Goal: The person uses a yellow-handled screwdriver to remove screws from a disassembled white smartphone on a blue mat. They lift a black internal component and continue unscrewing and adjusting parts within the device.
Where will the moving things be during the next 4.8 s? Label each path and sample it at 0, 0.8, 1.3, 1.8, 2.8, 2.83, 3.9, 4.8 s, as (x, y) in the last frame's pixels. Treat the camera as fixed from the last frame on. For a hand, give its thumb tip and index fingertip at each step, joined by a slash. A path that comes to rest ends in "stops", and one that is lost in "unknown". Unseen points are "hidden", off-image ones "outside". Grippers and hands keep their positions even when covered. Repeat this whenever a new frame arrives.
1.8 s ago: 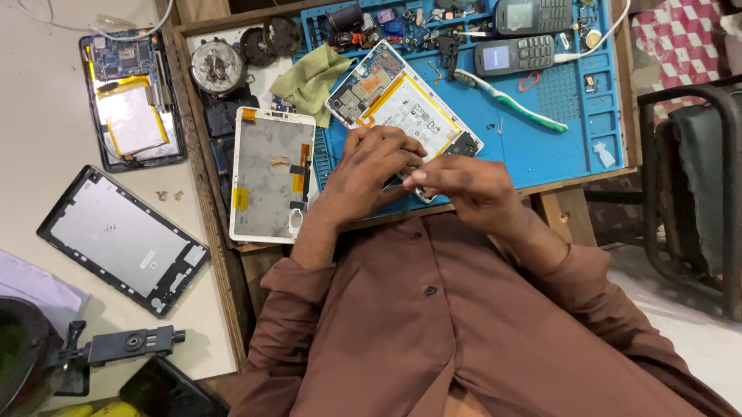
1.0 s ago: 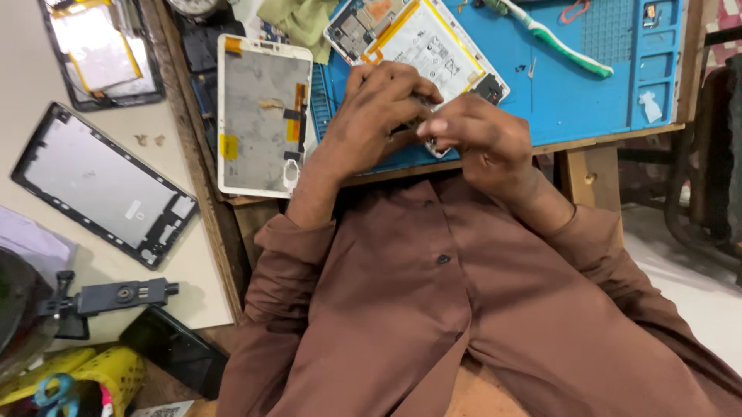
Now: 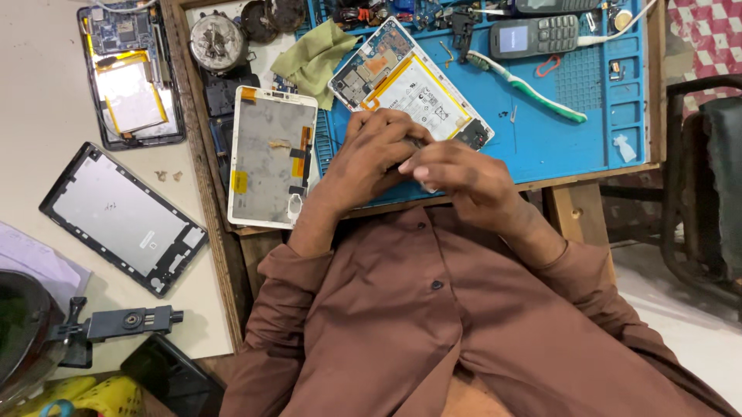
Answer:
yellow and black screwdriver: hidden (484, 127) (483, 122) (616, 102) (624, 92) (622, 91) (528, 124) (522, 143)
left hand: (410, 173)/(417, 159) (418, 177)/(424, 156) (427, 162)/(423, 153) (486, 127)/(488, 114) (513, 110)/(520, 95) (516, 105)/(521, 93) (442, 137)/(437, 134) (435, 129)/(430, 131)
right hand: (436, 178)/(422, 172) (485, 132)/(515, 93) (490, 122)/(519, 86) (628, 97)/(674, 70) (636, 76)/(670, 44) (635, 77)/(670, 44) (520, 130)/(562, 83) (512, 145)/(572, 113)

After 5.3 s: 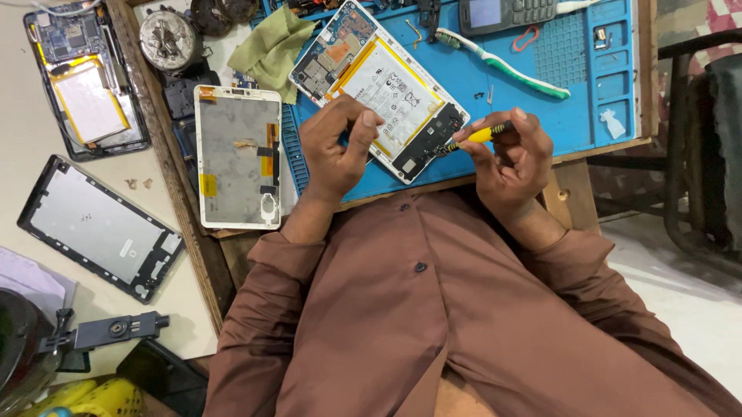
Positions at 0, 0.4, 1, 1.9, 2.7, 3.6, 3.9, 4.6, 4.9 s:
right hand: (467, 141)/(517, 111) (465, 144)/(515, 114) (465, 144)/(514, 113) (461, 146)/(502, 121) (466, 141)/(515, 110) (463, 146)/(512, 122) stops

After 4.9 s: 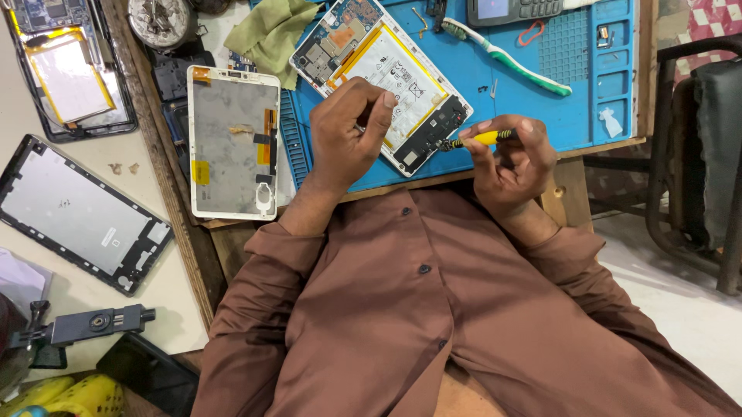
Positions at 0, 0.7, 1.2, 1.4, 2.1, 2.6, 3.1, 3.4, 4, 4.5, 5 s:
yellow and black screwdriver: (480, 139) (460, 147) (444, 151) (445, 150) (453, 140) (468, 138) (489, 133) (488, 136) (484, 141) (459, 149) (450, 151)
right hand: (472, 141)/(526, 122) (447, 149)/(488, 139) (454, 142)/(450, 141) (433, 168)/(455, 145) (448, 145)/(468, 124) (467, 147)/(507, 117) (490, 138)/(543, 109) (487, 140)/(540, 114) (483, 145)/(532, 128) (449, 152)/(476, 138) (439, 149)/(462, 139)

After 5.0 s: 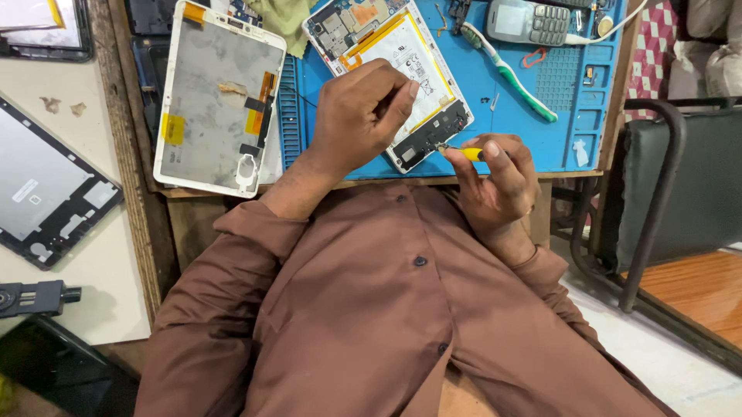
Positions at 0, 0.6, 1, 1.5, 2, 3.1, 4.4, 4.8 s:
yellow and black screwdriver: (467, 153) (464, 147) (471, 150) (476, 153) (476, 153) (468, 152) (464, 137) (468, 148)
right hand: (448, 149)/(493, 141) (466, 147)/(488, 132) (473, 151)/(508, 137) (477, 156)/(521, 145) (478, 156)/(521, 145) (460, 153)/(500, 138) (469, 147)/(480, 121) (469, 152)/(483, 139)

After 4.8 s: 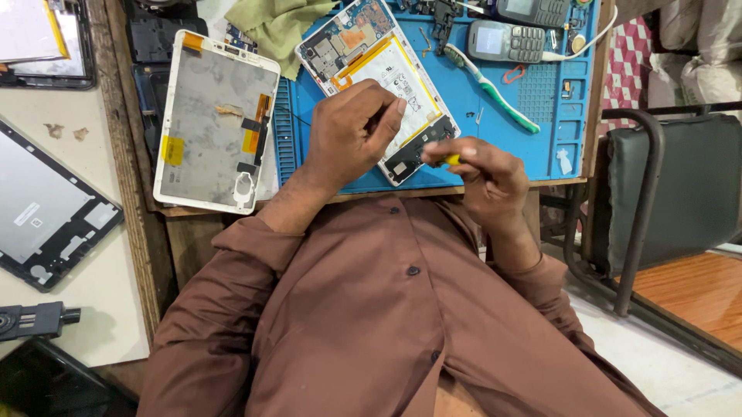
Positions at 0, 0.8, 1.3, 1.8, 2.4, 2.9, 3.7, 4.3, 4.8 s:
right hand: (454, 163)/(466, 152) (437, 162)/(456, 153) (441, 157)/(464, 144) (453, 159)/(457, 139) (453, 169)/(458, 149) (450, 171)/(464, 151) (443, 169)/(457, 154) (444, 164)/(483, 152) (457, 168)/(466, 168)

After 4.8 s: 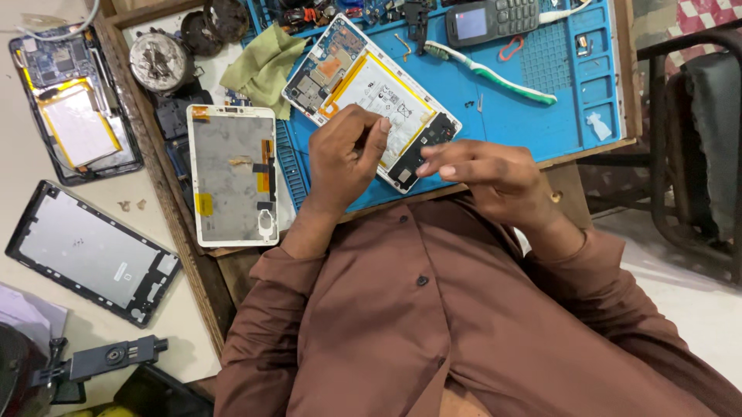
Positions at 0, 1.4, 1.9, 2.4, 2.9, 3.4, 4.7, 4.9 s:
yellow and black screwdriver: hidden (554, 97) (604, 82) (625, 85) (577, 98) (530, 125) (541, 112) (540, 114)
left hand: (387, 119)/(381, 128) (482, 143)/(477, 117) (482, 113)/(479, 103) (481, 117)/(493, 94) (379, 213)/(374, 211) (321, 285)/(308, 275) (410, 166)/(398, 115) (410, 161)/(395, 108)
right hand: (449, 168)/(443, 171) (574, 93)/(608, 63) (622, 85)/(660, 59) (639, 84)/(678, 60) (586, 100)/(637, 72) (530, 128)/(550, 109) (533, 113)/(550, 98) (533, 115)/(550, 101)

